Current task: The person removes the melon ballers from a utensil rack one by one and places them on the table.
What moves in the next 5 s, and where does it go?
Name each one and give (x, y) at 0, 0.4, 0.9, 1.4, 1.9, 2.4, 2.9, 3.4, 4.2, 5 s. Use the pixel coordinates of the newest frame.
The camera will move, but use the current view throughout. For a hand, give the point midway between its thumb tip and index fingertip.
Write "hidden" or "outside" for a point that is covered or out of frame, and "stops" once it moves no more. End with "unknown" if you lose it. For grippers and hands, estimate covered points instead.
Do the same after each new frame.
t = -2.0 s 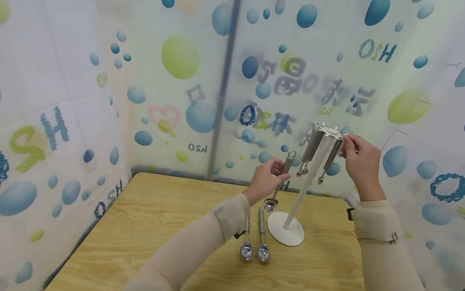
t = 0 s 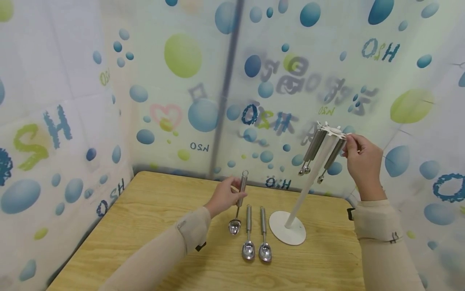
large steel scoop: (240, 203) (235, 210) (233, 218) (231, 223) (230, 225) (230, 227) stops
left hand: (241, 191) (236, 196) (233, 202) (230, 209) (229, 213) (230, 216) (230, 217) (230, 216) (230, 213) (243, 195)

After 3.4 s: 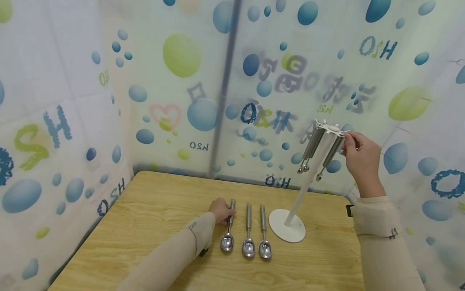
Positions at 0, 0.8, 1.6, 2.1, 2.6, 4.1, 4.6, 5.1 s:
large steel scoop: (230, 226) (232, 226) (247, 229) stops
left hand: (230, 214) (230, 211) (242, 193) (263, 172) (281, 158) (306, 151) (312, 150) (311, 150)

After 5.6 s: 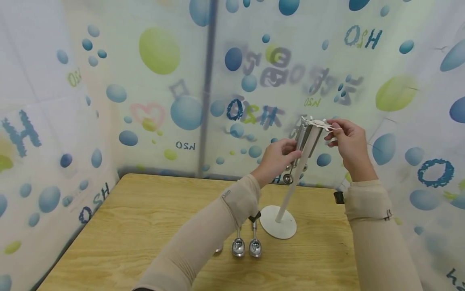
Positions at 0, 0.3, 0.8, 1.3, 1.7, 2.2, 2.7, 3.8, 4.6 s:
small steel melon baller: (296, 153) (294, 153) (293, 150) (289, 150) (282, 152) (267, 156) (245, 160) (212, 183) (202, 209)
left hand: (297, 148) (296, 145) (294, 144) (291, 143) (283, 147) (267, 151) (246, 154) (211, 178) (201, 202)

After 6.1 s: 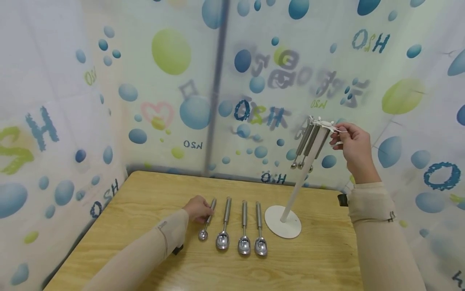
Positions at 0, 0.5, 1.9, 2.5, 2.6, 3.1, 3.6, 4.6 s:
left hand: (208, 213) (208, 212) (224, 182) (269, 158) (274, 155) (294, 145) (302, 141) (301, 144)
right hand: (332, 126) (332, 126) (332, 126) (332, 126) (332, 126) (332, 126) (331, 126) (341, 123)

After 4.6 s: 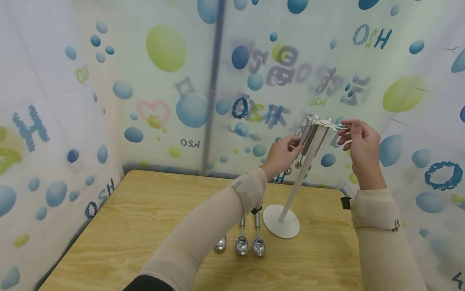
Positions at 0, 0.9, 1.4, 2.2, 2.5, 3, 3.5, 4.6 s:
small steel melon baller: (300, 147) (299, 149) (299, 149) (299, 150) (299, 151) (300, 152) (299, 150) (266, 155)
left hand: (299, 143) (300, 146) (300, 146) (301, 146) (302, 148) (304, 149) (304, 149) (268, 153)
right hand: (341, 122) (335, 124) (332, 123) (342, 120) (335, 125) (333, 123) stops

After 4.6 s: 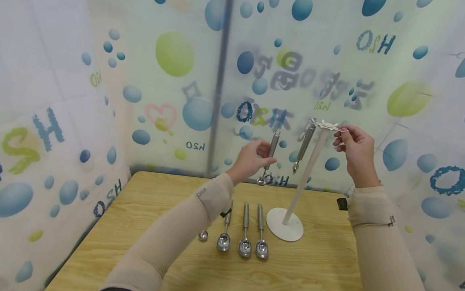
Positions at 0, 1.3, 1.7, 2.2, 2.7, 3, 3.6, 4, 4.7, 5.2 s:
small steel melon baller: (270, 157) (222, 171) (210, 179) (198, 190) (193, 200) (193, 208) (193, 212) stops
left hand: (272, 155) (223, 169) (210, 177) (198, 188) (193, 197) (192, 201) (193, 207) (192, 212) stops

